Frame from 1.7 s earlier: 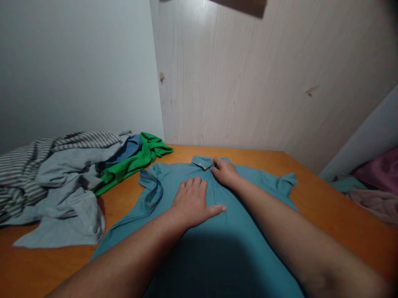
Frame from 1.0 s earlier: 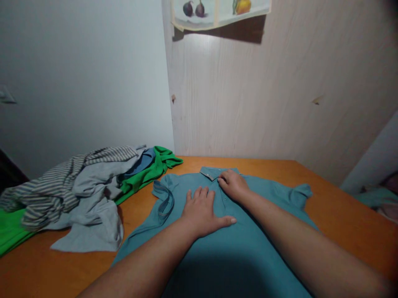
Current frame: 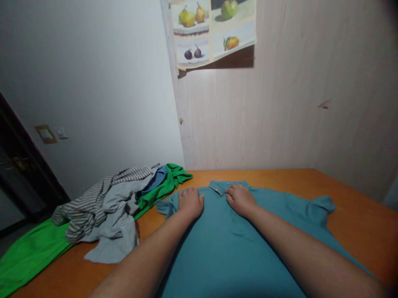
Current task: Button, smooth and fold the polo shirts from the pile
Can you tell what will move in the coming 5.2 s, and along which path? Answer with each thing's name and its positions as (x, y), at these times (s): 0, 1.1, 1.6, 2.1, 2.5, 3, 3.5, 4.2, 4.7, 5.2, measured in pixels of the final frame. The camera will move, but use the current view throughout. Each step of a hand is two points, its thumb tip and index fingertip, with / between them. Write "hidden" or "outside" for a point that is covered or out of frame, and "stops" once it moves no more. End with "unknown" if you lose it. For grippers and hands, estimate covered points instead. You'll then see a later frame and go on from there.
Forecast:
teal polo shirt: (227, 257) (240, 260) (243, 260) (243, 256) (242, 256) (241, 256) (242, 257) stops
left hand: (205, 196)/(199, 196) (219, 191)/(216, 189) (220, 189)/(218, 187) (233, 196)/(235, 195) (233, 196)/(234, 194) (233, 196)/(234, 194) (212, 181)/(216, 178) (221, 191)/(220, 191) (231, 195)/(225, 190) (243, 204)/(240, 192)
right hand: (227, 194)/(225, 194) (237, 181)/(234, 182) (263, 176)/(262, 178) (255, 179)/(251, 176) (244, 186)/(242, 189) (247, 188)/(244, 184) (241, 188)/(245, 183) (235, 191)/(235, 185) (235, 191)/(235, 185) (238, 189)/(237, 184)

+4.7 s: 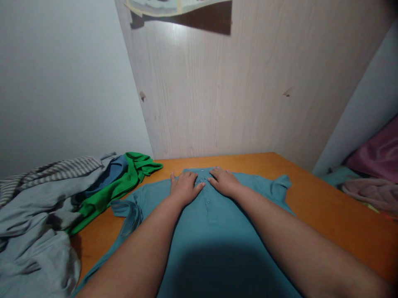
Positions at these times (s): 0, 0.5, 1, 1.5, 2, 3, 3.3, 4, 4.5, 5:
teal polo shirt: (215, 247) (216, 245) (216, 244) (216, 245) (215, 244) (214, 245) (216, 246) (217, 246) (220, 253) (224, 251)
left hand: (204, 184)/(199, 179) (217, 192)/(214, 180) (218, 192)/(213, 180) (218, 190)/(210, 179) (204, 183)/(192, 176) (205, 183)/(193, 175) (204, 183)/(193, 175) (203, 182)/(191, 174) (216, 180)/(208, 172) (245, 192)/(232, 182)
right hand: (208, 179)/(209, 173) (212, 177)/(210, 172) (212, 178)/(212, 171) (213, 178)/(215, 170) (213, 178)/(215, 170) (208, 181)/(213, 172) (216, 179)/(221, 172) (241, 204)/(243, 190) (239, 203)/(241, 189) (264, 180)/(257, 168)

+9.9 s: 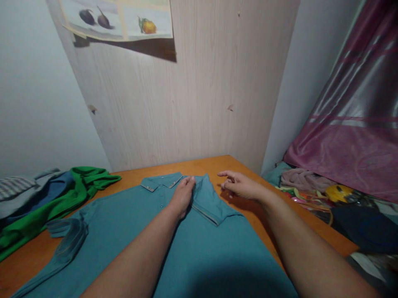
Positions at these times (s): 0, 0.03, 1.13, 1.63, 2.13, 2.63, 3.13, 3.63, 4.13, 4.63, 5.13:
teal polo shirt: (178, 251) (179, 251) (178, 251) (179, 251) (178, 251) (177, 252) (178, 253) (166, 262) (165, 255) (168, 250) (166, 257)
left hand: (194, 177)/(196, 178) (195, 178)/(195, 178) (204, 199)/(204, 191) (205, 200)/(201, 189) (206, 199)/(201, 188) (211, 203)/(197, 187) (210, 201)/(197, 188) (184, 206)/(177, 192) (61, 216)/(67, 210) (90, 217)/(86, 223) (58, 219)/(70, 209)
right hand: (222, 187)/(217, 175) (222, 187)/(216, 178) (218, 200)/(211, 193) (206, 197)/(204, 187) (208, 188)/(208, 180) (202, 184)/(202, 178) (208, 200)/(210, 191) (210, 201)/(212, 191) (201, 191)/(205, 184) (184, 202)/(192, 192) (184, 202)/(192, 192)

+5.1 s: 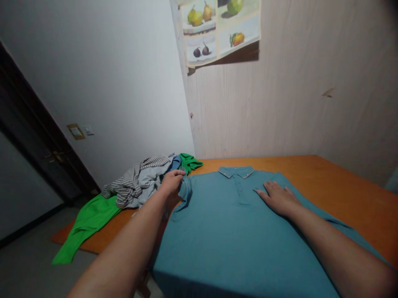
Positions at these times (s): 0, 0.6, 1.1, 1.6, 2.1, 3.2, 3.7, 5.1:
left hand: (183, 179)/(185, 175) (202, 180)/(204, 170) (201, 181)/(204, 180) (217, 193)/(211, 191) (211, 196)/(209, 194) (204, 177)/(200, 180) (198, 174)/(197, 175) (216, 180)/(210, 173)

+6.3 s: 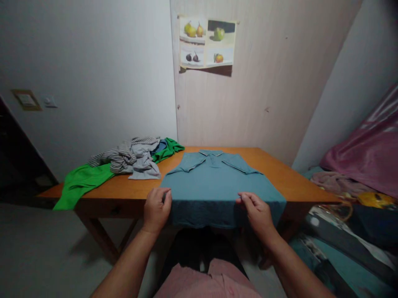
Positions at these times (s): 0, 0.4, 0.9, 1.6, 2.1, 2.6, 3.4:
teal polo shirt: (216, 182) (216, 182) (217, 185) (216, 183) (219, 178) (218, 174) (213, 168)
left hand: (171, 192)/(172, 191) (161, 208)/(154, 207) (168, 228)/(168, 225) (142, 206)/(144, 197) (154, 187)/(153, 172) (164, 153)/(162, 154) (173, 139)/(174, 140)
right hand: (244, 195)/(239, 195) (268, 216)/(269, 214) (270, 227)/(269, 225) (311, 197)/(306, 186) (289, 178)/(294, 173) (273, 157)/(273, 157) (251, 142)/(251, 142)

